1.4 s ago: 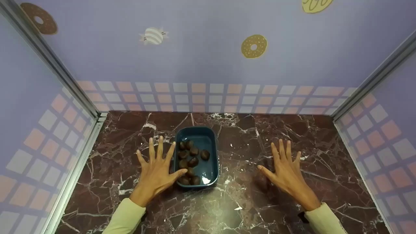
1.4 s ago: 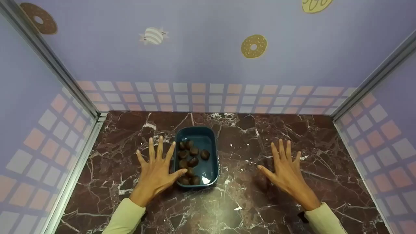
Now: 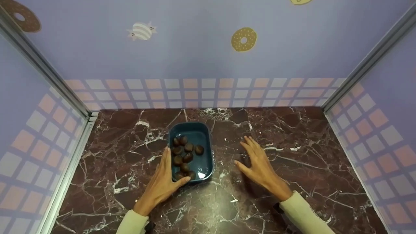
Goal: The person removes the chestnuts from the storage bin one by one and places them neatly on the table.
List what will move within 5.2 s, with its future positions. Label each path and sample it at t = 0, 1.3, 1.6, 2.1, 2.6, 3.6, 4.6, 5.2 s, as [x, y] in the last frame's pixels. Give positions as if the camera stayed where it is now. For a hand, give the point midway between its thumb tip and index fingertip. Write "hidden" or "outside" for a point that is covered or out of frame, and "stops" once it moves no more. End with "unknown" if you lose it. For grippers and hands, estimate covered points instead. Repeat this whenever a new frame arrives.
brown chestnut: [199, 150] [199, 150] [199, 150] [197, 150] [197, 150] [213, 151] [232, 154] [233, 154]
right hand: [236, 149] [203, 150] [198, 150] [195, 147] [195, 148] [210, 149] [230, 153] [230, 149]

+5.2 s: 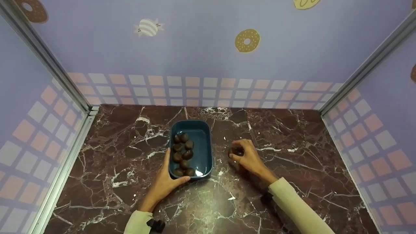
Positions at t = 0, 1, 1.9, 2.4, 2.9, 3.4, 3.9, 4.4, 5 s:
brown chestnut: [188, 155] [188, 155] [188, 155] [186, 153] [187, 152] [201, 148] [222, 145] [240, 146] [244, 149]
right hand: [229, 147] [204, 144] [183, 152] [184, 152] [186, 150] [199, 146] [219, 144] [237, 145] [242, 149]

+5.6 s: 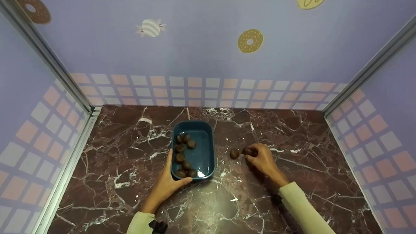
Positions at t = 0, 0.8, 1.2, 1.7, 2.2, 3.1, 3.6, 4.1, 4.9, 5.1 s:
brown chestnut: [187, 166] [187, 166] [187, 166] [187, 166] [187, 166] [186, 165] [188, 162] [194, 157] [226, 156] [235, 157]
right hand: [245, 150] [230, 151] [212, 152] [197, 157] [188, 160] [181, 162] [184, 160] [190, 155] [222, 154] [231, 155]

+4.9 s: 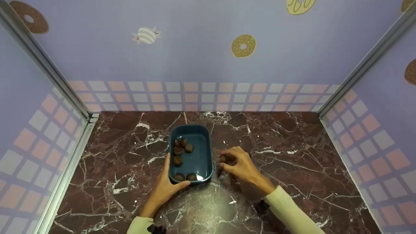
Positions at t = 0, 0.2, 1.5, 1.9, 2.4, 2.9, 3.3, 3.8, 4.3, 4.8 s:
brown chestnut: [224, 159] [232, 159] [257, 158] [257, 158] [259, 157] hidden hidden hidden [265, 160] [265, 160]
right hand: [219, 157] [228, 158] [254, 156] [253, 155] [253, 153] [256, 148] [250, 147] [232, 150] [214, 154] [204, 160]

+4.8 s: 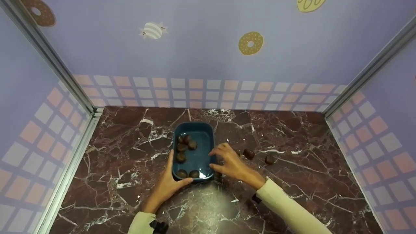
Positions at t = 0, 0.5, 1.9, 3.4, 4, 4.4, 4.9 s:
brown chestnut: [194, 174] [194, 174] [194, 173] [239, 166] [245, 170] [244, 170] [242, 169]
right hand: [207, 158] [198, 162] [191, 172] [236, 164] [242, 168] stops

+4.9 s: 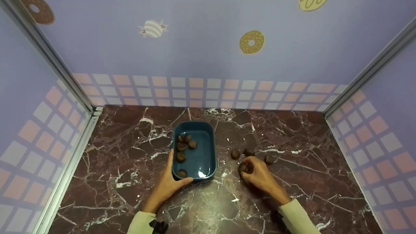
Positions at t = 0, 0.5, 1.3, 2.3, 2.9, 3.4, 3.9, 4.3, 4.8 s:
brown chestnut: [192, 144] [192, 144] [192, 144] [192, 144] [192, 144] [192, 144] [191, 144] [191, 147] [210, 146]
right hand: [241, 166] [237, 165] [237, 157] [204, 143] [192, 139] [191, 141] [189, 143] [190, 145] [208, 144]

